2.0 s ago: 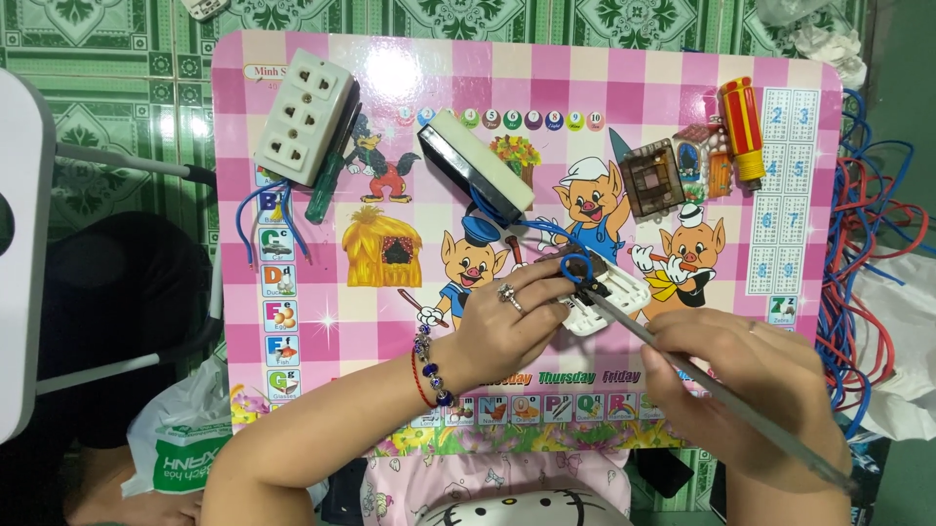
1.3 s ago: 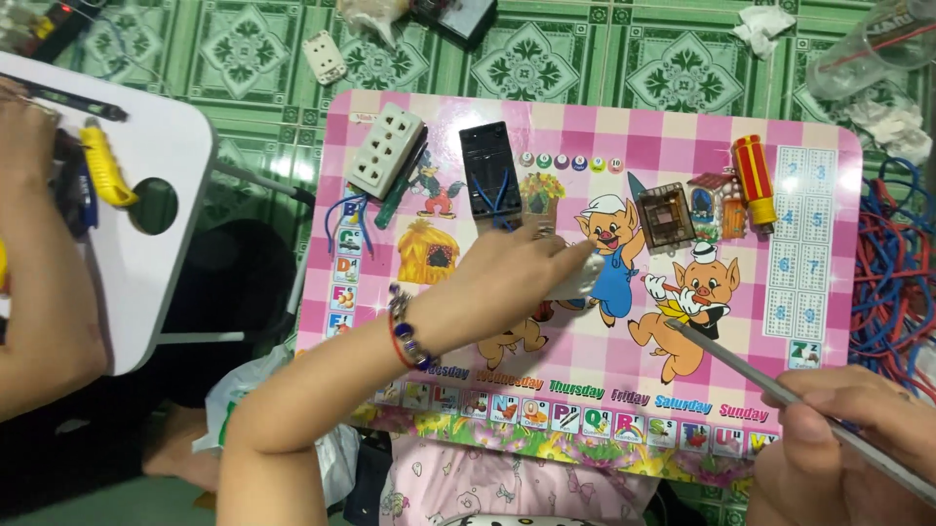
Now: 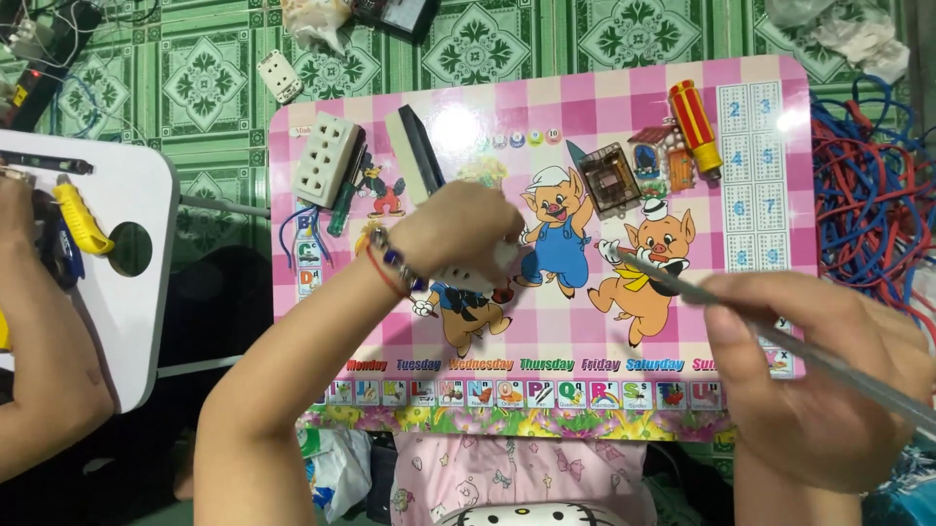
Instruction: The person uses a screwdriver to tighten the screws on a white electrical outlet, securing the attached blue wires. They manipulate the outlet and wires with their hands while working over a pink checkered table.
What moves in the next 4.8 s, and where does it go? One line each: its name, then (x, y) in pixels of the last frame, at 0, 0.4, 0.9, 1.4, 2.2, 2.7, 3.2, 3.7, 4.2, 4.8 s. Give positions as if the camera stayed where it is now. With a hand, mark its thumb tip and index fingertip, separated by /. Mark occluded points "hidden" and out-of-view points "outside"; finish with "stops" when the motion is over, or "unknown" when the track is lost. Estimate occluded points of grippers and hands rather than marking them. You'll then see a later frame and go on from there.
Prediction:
long metal screwdriver: (782, 339) (690, 281) (620, 245) (610, 248) (620, 340) (615, 343) (602, 362) (600, 352) (616, 339) (608, 369)
white outlet with blue wires: (475, 273) (493, 281) (468, 289) (503, 289) stops
black-backed socket box: (418, 153) (423, 176) (402, 195) (524, 148) stops
left hand: (507, 283)/(503, 251) (499, 300)/(507, 249) (454, 306)/(471, 258) (511, 306)/(498, 303) (490, 304)/(481, 301) (494, 319)/(487, 305) (487, 307)/(487, 304) stops
right hand: (718, 300)/(725, 280) (631, 248)/(625, 238) (574, 251)/(589, 249) (581, 254)/(574, 247) (565, 322)/(564, 327) (556, 322)/(559, 315) (547, 336)/(552, 330) (537, 326)/(537, 320) (541, 316)/(539, 306) (551, 334)/(548, 335)

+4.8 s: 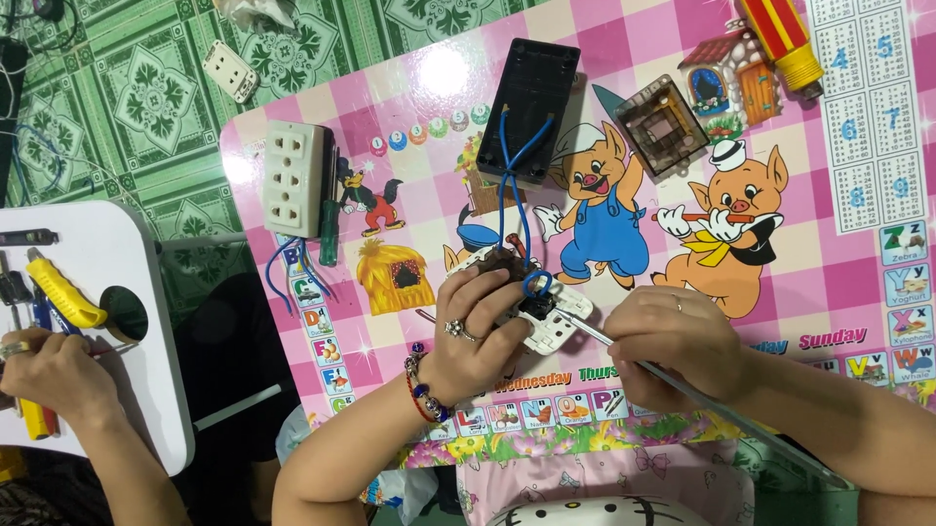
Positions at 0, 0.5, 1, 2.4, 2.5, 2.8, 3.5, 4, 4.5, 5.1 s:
long metal screwdriver: (702, 397) (669, 383) (692, 351) (664, 322) (666, 303) (706, 335) (722, 381) (712, 411) (717, 411) (722, 402)
white outlet with blue wires: (532, 304) (533, 304) (531, 303) (543, 316) (543, 311) (538, 309) (543, 319) stops
black-backed socket box: (529, 111) (529, 111) (529, 111) (567, 131) (557, 131) (553, 126) (543, 121) stops
left hand: (532, 325)/(526, 325) (533, 326)/(527, 327) (539, 327)/(529, 327) (558, 328)/(543, 344) (546, 321)/(534, 340) (540, 321)/(527, 334) (551, 339)/(531, 307) stops
right hand: (614, 355)/(612, 359) (600, 343)/(601, 353) (604, 324)/(610, 339) (582, 306)/(614, 317) (595, 303)/(613, 296) (632, 319)/(602, 301) (612, 354)/(617, 353) (603, 369)/(616, 361) (607, 365)/(632, 373) (602, 369)/(601, 361)

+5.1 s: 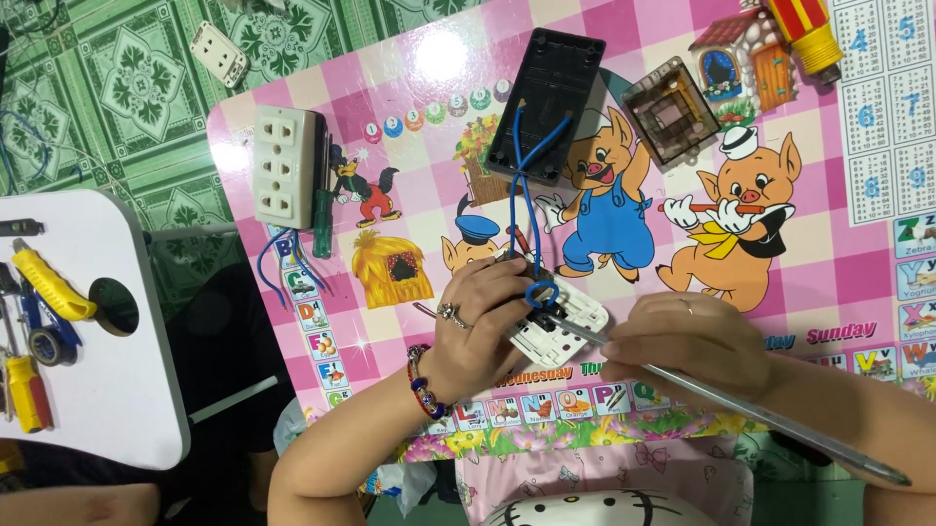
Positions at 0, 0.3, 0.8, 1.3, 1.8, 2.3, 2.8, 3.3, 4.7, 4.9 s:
long metal screwdriver: (731, 402) (735, 396) (738, 387) (744, 382) (736, 408) (733, 407) (752, 385) (747, 386) (695, 415) (689, 418)
black-backed socket box: (547, 107) (547, 107) (547, 107) (547, 107) (547, 107) (547, 107) (547, 107) (547, 107) (533, 111) (528, 112)
left hand: (555, 335)/(534, 305) (557, 332)/(536, 303) (554, 335)/(533, 304) (545, 333)/(530, 305) (545, 331)/(529, 306) (547, 332)/(531, 306) (547, 332)/(528, 303) (544, 330)/(527, 303) (513, 317)/(527, 283) (508, 308)/(516, 292)
right hand: (606, 366)/(605, 359) (609, 359)/(614, 348) (609, 360)/(600, 347) (653, 356)/(652, 356) (649, 370)/(646, 361) (638, 365)/(661, 359) (682, 354)/(651, 350) (667, 364)/(708, 362) (619, 387)/(636, 376) (615, 389)/(632, 382)

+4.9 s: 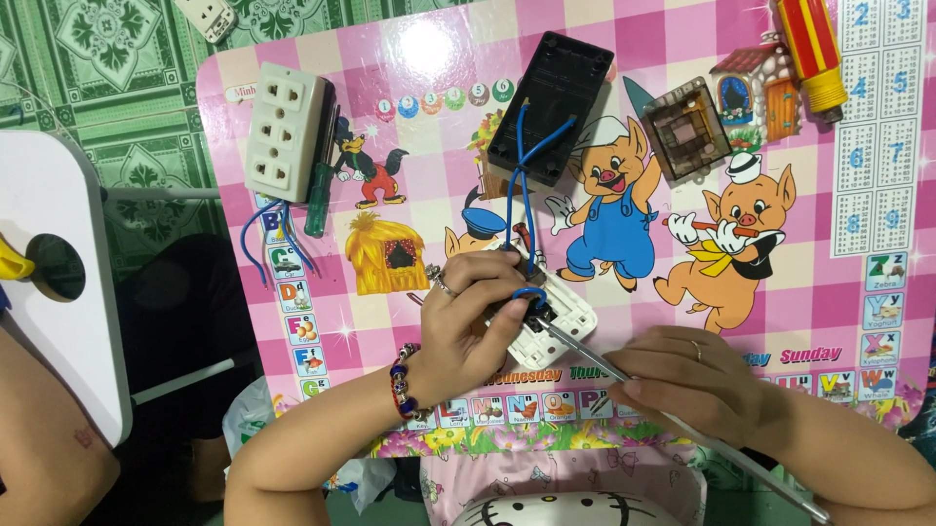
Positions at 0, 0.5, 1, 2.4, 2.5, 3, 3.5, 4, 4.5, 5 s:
long metal screwdriver: (684, 425) (680, 427) (693, 428) (756, 395) (758, 397) (753, 234) (741, 225) (742, 226) (789, 306) (806, 347)
white outlet with blue wires: (535, 311) (536, 313) (538, 320) (554, 332) (555, 332) (456, 288) (489, 266) (492, 263) (586, 315) (564, 319)
black-backed socket box: (551, 110) (540, 114) (534, 121) (510, 132) (510, 132) (486, 106) (486, 72) (504, 81) (527, 117) (525, 114)
left hand: (519, 305)/(525, 289) (516, 313)/(522, 298) (516, 320)/(520, 306) (540, 340)/(538, 323) (549, 328)/(544, 328) (504, 312)/(519, 281) (531, 276)/(534, 274) (526, 295)/(543, 296) (566, 312)/(550, 332) (543, 333)/(515, 329)
right hand: (609, 393)/(634, 387) (616, 395)/(636, 393) (627, 399)/(644, 395) (688, 379)/(669, 350) (712, 388)/(709, 369) (709, 227)/(698, 229) (700, 220)/(685, 221) (705, 217)/(684, 223) (760, 296)/(723, 297) (774, 337)/(728, 327)

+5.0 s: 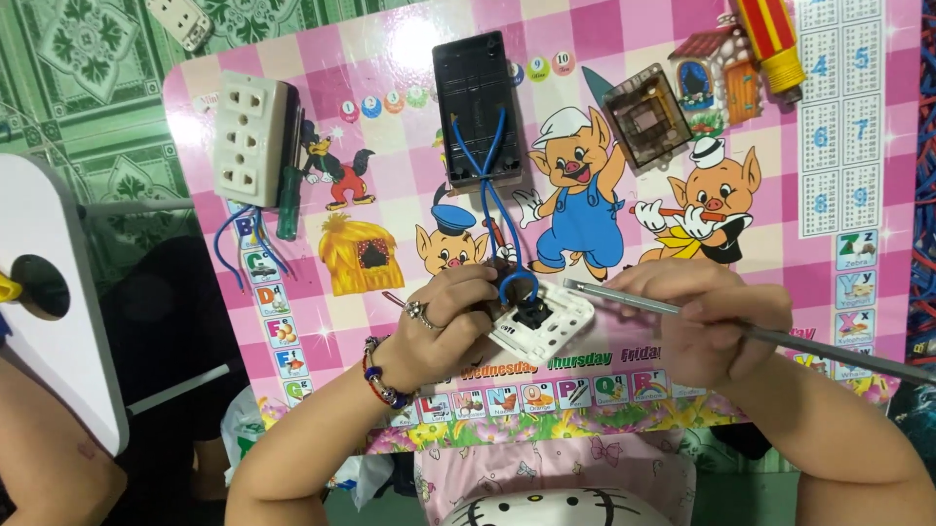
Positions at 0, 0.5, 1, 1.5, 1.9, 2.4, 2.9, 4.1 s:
long metal screwdriver: (753, 332) (735, 307) (724, 341) (712, 331) (715, 335) (724, 342) (737, 394) (667, 315)
white outlet with blue wires: (524, 314) (459, 307) (508, 364) (508, 359) (511, 346) (506, 346) (515, 377) (504, 332)
black-backed socket box: (477, 111) (462, 106) (504, 162) (506, 155) (542, 182) (575, 226) (570, 261) (554, 196)
left hand: (503, 328)/(477, 325) (465, 330)/(426, 304) (489, 362)/(465, 351) (483, 368)/(464, 350) (488, 358)/(469, 368) (493, 394)/(501, 378) (487, 453)/(498, 417) (476, 370)/(479, 368)
right hand: (722, 324)/(681, 315) (718, 305)/(681, 292) (663, 302)/(652, 316) (673, 327)/(645, 310) (670, 330)/(644, 315) (662, 319)/(650, 311) (638, 337)/(651, 342) (601, 291)/(585, 267)

